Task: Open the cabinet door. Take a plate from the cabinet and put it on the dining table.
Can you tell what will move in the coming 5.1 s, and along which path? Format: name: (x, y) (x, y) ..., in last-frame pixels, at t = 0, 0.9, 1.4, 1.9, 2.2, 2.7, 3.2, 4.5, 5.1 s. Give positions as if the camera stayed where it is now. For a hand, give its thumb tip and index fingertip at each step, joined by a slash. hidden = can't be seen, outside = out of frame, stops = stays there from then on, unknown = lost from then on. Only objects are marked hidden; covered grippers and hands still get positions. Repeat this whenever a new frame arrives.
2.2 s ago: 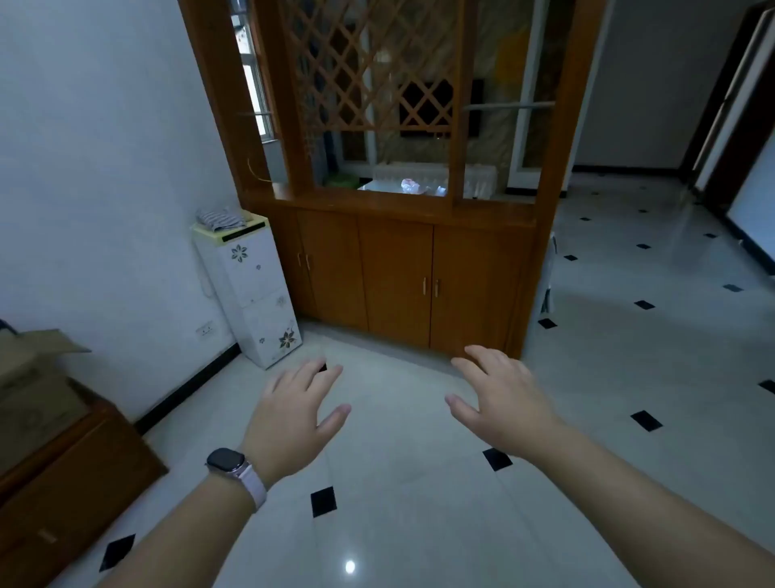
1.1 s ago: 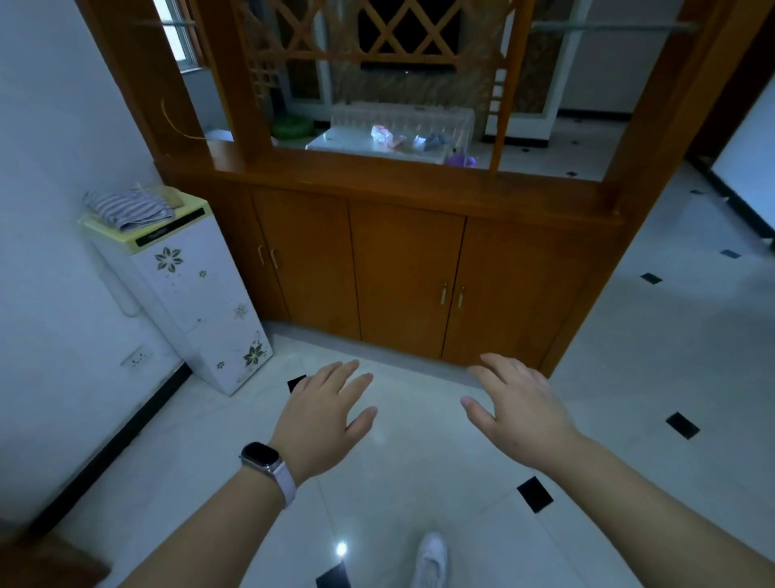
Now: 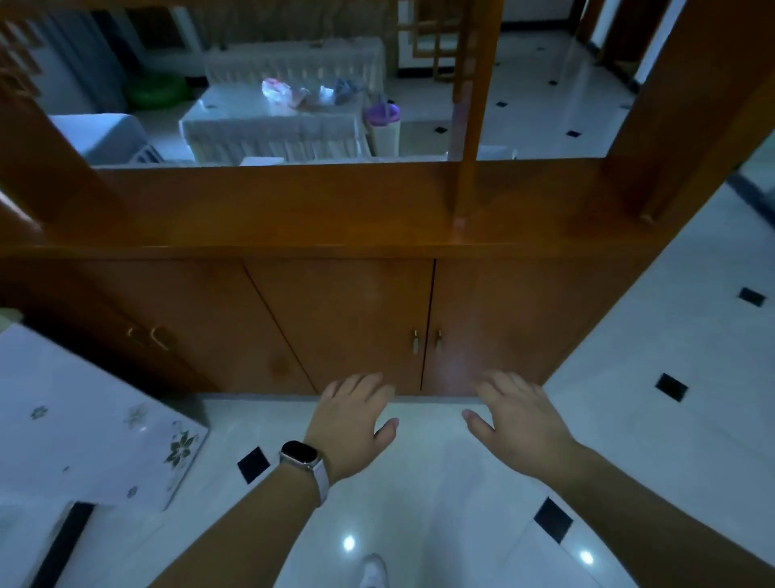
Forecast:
wooden cabinet door: (351, 321) (351, 321) (340, 295) (350, 309) (352, 324) (331, 342) (295, 363) (272, 358) (268, 362)
wooden cabinet door: (515, 321) (515, 321) (510, 299) (527, 315) (532, 328) (543, 358) (568, 384) (585, 346) (605, 367)
left hand: (392, 422)/(388, 397) (420, 348)/(418, 343) (422, 352)/(423, 347) (420, 374)/(419, 371) (415, 387)/(411, 394) (400, 431)/(385, 432) (377, 449)/(355, 448) (362, 432)/(341, 394) (309, 456)/(298, 408)
right hand: (469, 409)/(473, 389) (439, 353)/(445, 345) (435, 345)/(434, 347) (444, 373)/(444, 373) (451, 383)/(452, 391) (460, 427)/(475, 427) (491, 453)/(510, 453) (472, 423)/(483, 394) (559, 455)/(566, 418)

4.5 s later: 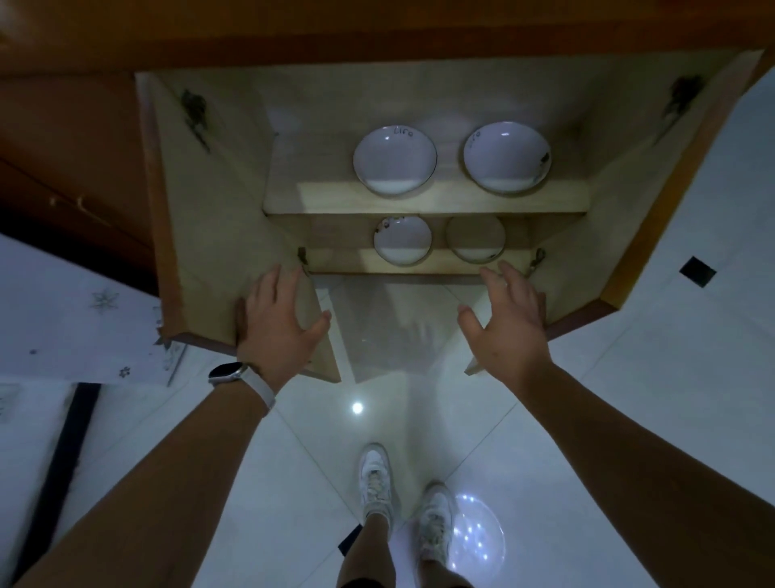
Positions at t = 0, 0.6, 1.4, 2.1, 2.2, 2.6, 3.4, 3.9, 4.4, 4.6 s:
wooden cabinet door: (222, 230) (214, 235) (200, 247) (179, 243) stops
wooden cabinet door: (624, 212) (656, 244) (718, 254) (698, 270) stops
left hand: (325, 313)/(295, 267) (253, 341)/(233, 284) (215, 349)/(195, 300) (221, 313)/(215, 263) (225, 305)/(224, 258) (266, 273)/(271, 235) (368, 189)/(363, 167) (365, 186)/(361, 180) (356, 169)/(355, 179) (358, 167)/(359, 178)
right hand: (465, 302)/(483, 267) (577, 341)/(593, 296) (577, 354)/(592, 309) (448, 324)/(466, 282) (432, 317)/(453, 276) (416, 278)/(434, 238) (444, 187)/(452, 176) (419, 184)/(431, 174) (423, 167)/(432, 173) (426, 162)/(430, 171)

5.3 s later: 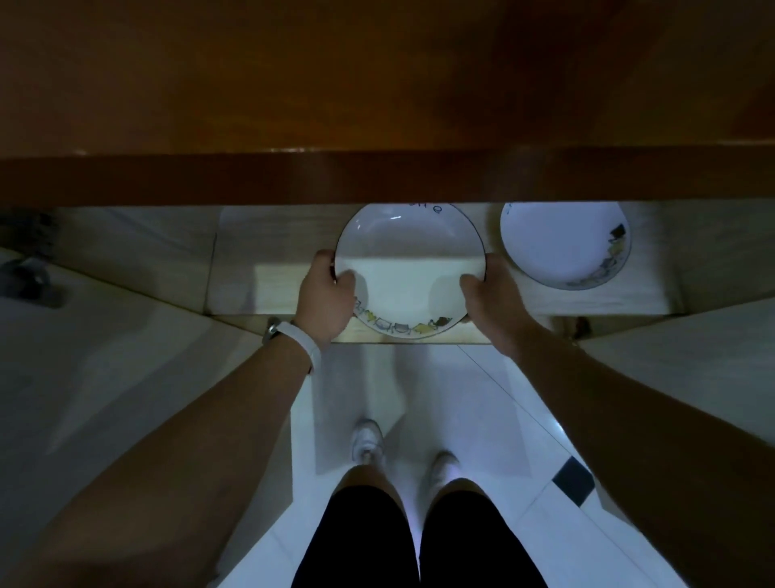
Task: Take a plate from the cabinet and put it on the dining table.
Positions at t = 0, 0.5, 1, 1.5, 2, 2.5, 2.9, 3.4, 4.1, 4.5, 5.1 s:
white plate with 'Life' lettering and cartoon cats: (411, 267) (491, 341) (630, 397) outside hidden hidden hidden hidden hidden hidden hidden
left hand: (346, 270)/(348, 260) (400, 335)/(403, 326) (499, 344)/(504, 335) (628, 464)/(645, 460) outside unknown
right hand: (466, 281)/(465, 269) (569, 365)/(560, 345) (747, 474)/(733, 457) outside unknown

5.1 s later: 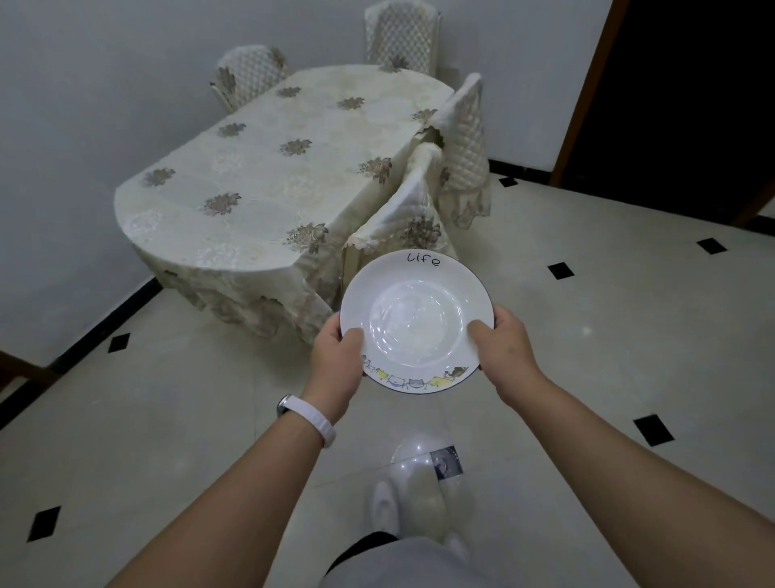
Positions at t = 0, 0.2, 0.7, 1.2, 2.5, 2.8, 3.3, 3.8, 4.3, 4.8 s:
white plate with 'Life' lettering and cartoon cats: (417, 321) (405, 279) (408, 176) (475, 136) (576, 39) (564, 18) (551, 9) outside outside outside
left hand: (358, 338)/(372, 326) (353, 296)/(366, 279) (368, 187)/(379, 173) (437, 142)/(448, 135) (543, 46)/(552, 39) (535, 23)/(537, 30) (523, 19)/(529, 16) outside (466, 12)/(468, 4) (410, 4)/outside
right hand: (476, 330)/(464, 325) (460, 287)/(451, 282) (451, 188)/(445, 183) (515, 149)/(509, 150) (605, 53)/(599, 52) (592, 27)/(588, 24) (575, 18)/(569, 16) outside (498, 3)/(494, 3) outside

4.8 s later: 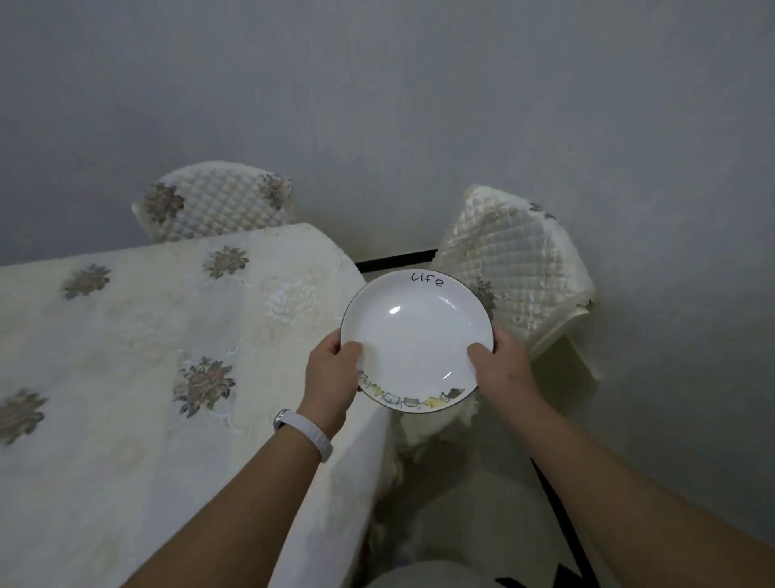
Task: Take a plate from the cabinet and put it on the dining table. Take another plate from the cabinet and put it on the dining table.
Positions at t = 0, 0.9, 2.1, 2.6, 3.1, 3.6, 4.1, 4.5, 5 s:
white plate with 'Life' lettering and cartoon cats: (417, 341) (324, 287) (309, 332) (308, 331) (309, 323) (309, 323) (309, 323) hidden hidden
left hand: (356, 348)/(373, 339) (294, 321)/(299, 313) (297, 366)/(287, 365) (296, 358)/(288, 361) (301, 348)/(277, 358) (304, 414)/(277, 428) outside outside unknown
right hand: (476, 351)/(467, 347) (357, 269)/(351, 268) (328, 305)/(323, 303) (328, 303)/(328, 299) (318, 298)/(303, 292) (304, 355)/(289, 359) (280, 582)/(250, 582) outside unknown

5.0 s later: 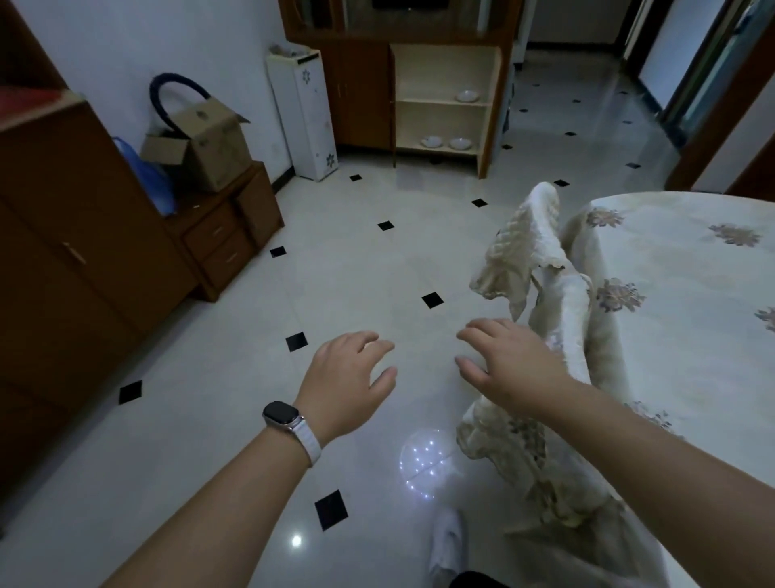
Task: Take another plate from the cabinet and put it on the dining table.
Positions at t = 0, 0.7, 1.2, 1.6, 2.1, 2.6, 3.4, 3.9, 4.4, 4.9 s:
left hand: (388, 368)/(386, 349) (377, 224)/(372, 219) (363, 180)/(361, 176) (339, 132)/(340, 133) (363, 119)/(364, 119) (394, 84)/(394, 84) (389, 68)/(390, 71) (396, 60)/(398, 62) (420, 55)/(420, 57) (437, 49)/(438, 51)
right hand: (460, 357)/(463, 341) (427, 216)/(429, 220) (398, 173)/(405, 175) (370, 125)/(378, 128) (389, 113)/(397, 120) (420, 80)/(425, 82) (408, 62)/(414, 70) (414, 56)/(420, 59) (435, 50)/(439, 57) (452, 42)/(456, 51)

